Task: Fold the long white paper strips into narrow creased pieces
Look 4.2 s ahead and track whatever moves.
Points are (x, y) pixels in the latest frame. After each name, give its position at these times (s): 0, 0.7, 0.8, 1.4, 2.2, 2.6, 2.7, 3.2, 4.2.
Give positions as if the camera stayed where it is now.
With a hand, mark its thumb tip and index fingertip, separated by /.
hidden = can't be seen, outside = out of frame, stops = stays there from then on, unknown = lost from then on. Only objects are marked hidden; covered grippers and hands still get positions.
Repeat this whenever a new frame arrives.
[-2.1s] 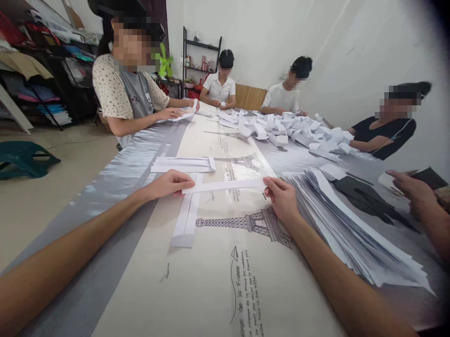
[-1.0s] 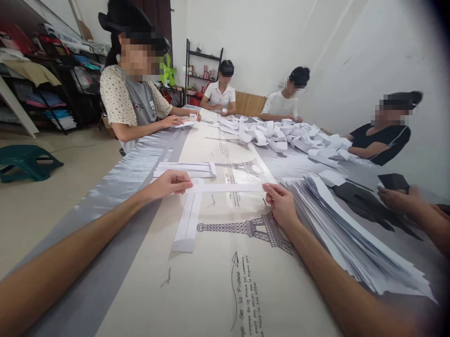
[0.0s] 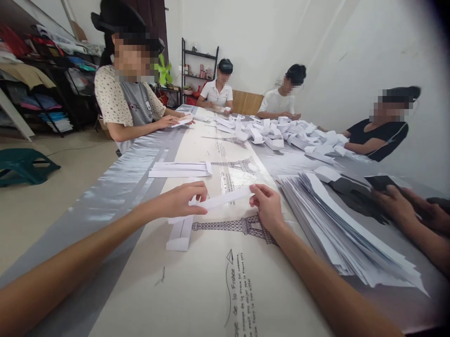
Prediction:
folded white paper strip: (219, 200) (214, 208) (214, 208) (211, 208) (215, 196) (218, 214) (222, 213) (220, 226) (216, 230)
folded white paper strip with dark center line: (182, 227) (182, 227) (182, 227) (182, 227) (182, 227) (182, 227) (182, 227) (194, 229) (192, 231)
left hand: (206, 211)/(201, 205) (213, 205)/(211, 211) (213, 205)/(210, 210) (207, 215)/(207, 213) (189, 184)/(190, 184) (196, 187)/(201, 179) (195, 183)/(197, 176) (210, 204)/(214, 193) (210, 209)/(212, 197)
right hand: (250, 186)/(250, 188) (251, 186)/(254, 191) (251, 187)/(253, 189) (247, 189)/(252, 200) (244, 196)/(242, 195) (231, 221)/(220, 209) (232, 217)/(223, 212) (224, 221)/(220, 218) (215, 212)/(211, 204)

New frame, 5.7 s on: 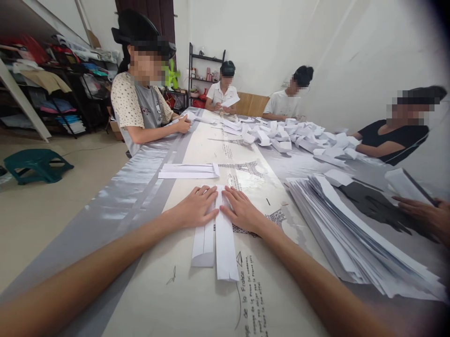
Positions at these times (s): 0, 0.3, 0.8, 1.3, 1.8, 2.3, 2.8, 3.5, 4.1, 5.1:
left hand: (219, 211)/(219, 196) (221, 212)/(221, 194) (220, 211)/(220, 193) (222, 212)/(223, 197) (222, 214)/(219, 204) (223, 215)/(222, 208) (222, 212)/(223, 194) (223, 212)/(222, 193) (218, 202)/(220, 195) (218, 203)/(216, 199)
right hand: (222, 205)/(221, 192) (224, 202)/(224, 189) (222, 204)/(224, 189) (218, 204)/(223, 188) (228, 207)/(220, 203) (226, 209)/(220, 203) (224, 207)/(220, 203) (224, 207)/(220, 202) (227, 198)/(222, 198) (227, 199)/(221, 197)

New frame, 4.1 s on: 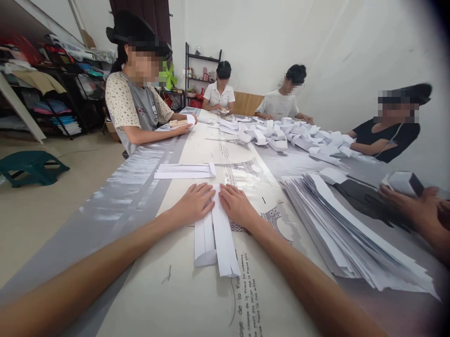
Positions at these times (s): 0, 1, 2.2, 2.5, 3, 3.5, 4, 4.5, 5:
folded white paper strip with dark center line: (204, 227) (204, 228) (203, 228) (203, 227) (203, 228) (203, 236) (203, 240) stops
left hand: (214, 202)/(216, 195) (214, 203)/(213, 198) (213, 201)/(214, 195) (211, 201)/(214, 192) (214, 204)/(213, 198) (219, 213)/(220, 197) (220, 222)/(216, 197) (224, 222)/(219, 199) (218, 216)/(217, 199)
right hand: (223, 197)/(218, 198) (223, 199)/(217, 196) (217, 202)/(212, 191) (217, 202)/(211, 192) (217, 203)/(211, 192) (217, 202)/(211, 191) (218, 202)/(212, 190) (220, 201)/(212, 194) (217, 206)/(212, 194)

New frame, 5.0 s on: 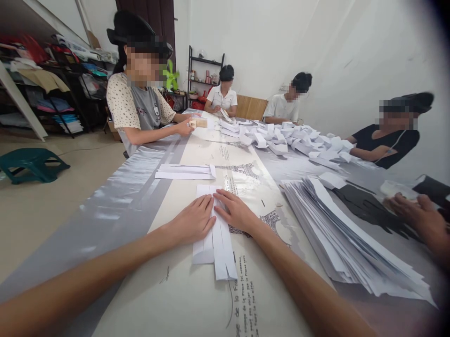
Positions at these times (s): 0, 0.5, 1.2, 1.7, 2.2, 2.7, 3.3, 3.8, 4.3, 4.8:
folded white paper strip: (222, 232) (222, 232) (223, 231) (222, 231) (222, 231) (209, 212) (207, 210) (207, 208) (208, 208) (212, 202)
folded white paper strip with dark center line: (202, 242) (203, 242) (203, 244) (204, 246) (202, 244) (196, 211) (196, 211) (196, 210) (196, 210) (200, 227)
left hand: (217, 218)/(217, 201) (218, 221)/(216, 201) (219, 224)/(216, 204) (218, 225)/(216, 202) (219, 226)/(216, 202) (207, 212)/(205, 192) (208, 212)/(206, 192) (208, 212)/(206, 193) (208, 212)/(206, 192) (210, 206)/(209, 200)
right hand: (216, 208)/(211, 195) (216, 208)/(212, 194) (216, 207)/(212, 194) (216, 207)/(211, 194) (216, 207)/(211, 194) (215, 266)/(210, 254) (212, 245)/(208, 250) (212, 238)/(209, 241) (225, 242)/(210, 247) (238, 220)/(228, 209)

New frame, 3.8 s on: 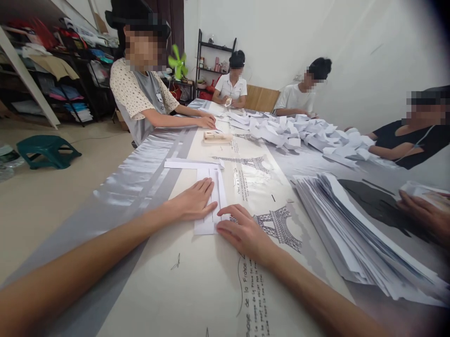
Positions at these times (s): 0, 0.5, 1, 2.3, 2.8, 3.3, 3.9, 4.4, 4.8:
folded white paper strip: (218, 199) (217, 198) (223, 192) hidden (236, 196) (205, 175) (193, 167) (190, 161) (186, 159)
folded white paper strip with dark center line: (204, 201) (204, 201) (208, 218) (205, 206) (205, 206) (205, 206) (205, 206) (205, 206) (211, 219)
wide white paper strip: hidden hidden hidden hidden hidden hidden (345, 212) (353, 218) (316, 218)
left hand: (216, 203)/(215, 184) (216, 204)/(214, 184) (220, 198)/(218, 191) (237, 211)/(234, 209) (220, 200)/(209, 204) unknown
right hand: (222, 229)/(218, 231) (235, 233)/(219, 237) (249, 213)/(241, 200) (257, 217)/(251, 214) (261, 205)/(254, 198) (262, 196)/(269, 176) (316, 193)/(325, 183) (323, 202)/(326, 200) unknown

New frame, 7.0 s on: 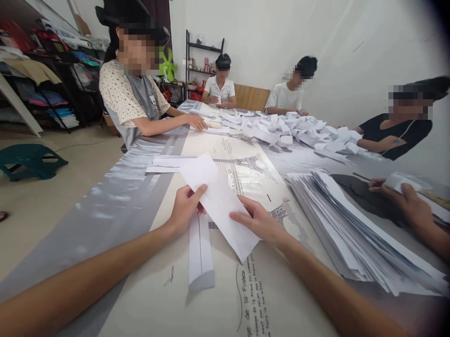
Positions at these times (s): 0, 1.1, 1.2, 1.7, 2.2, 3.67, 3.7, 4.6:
wide white paper strip: (219, 204) (224, 211) (225, 214) (225, 217) (232, 224) (227, 220) (227, 220) (234, 184)
left hand: (209, 186)/(205, 198) (213, 190)/(209, 199) (214, 191)/(211, 196) (208, 186)/(207, 193) (202, 182)/(200, 190) (216, 189)/(212, 181) (215, 188)/(208, 178) (193, 173)/(192, 177)
right hand: (231, 214)/(223, 205) (237, 206)/(234, 217) (237, 205)/(234, 217) (235, 208)/(230, 208) (236, 208)/(229, 207) (225, 210)/(217, 211) (226, 210)/(219, 214) (271, 189)/(264, 191)

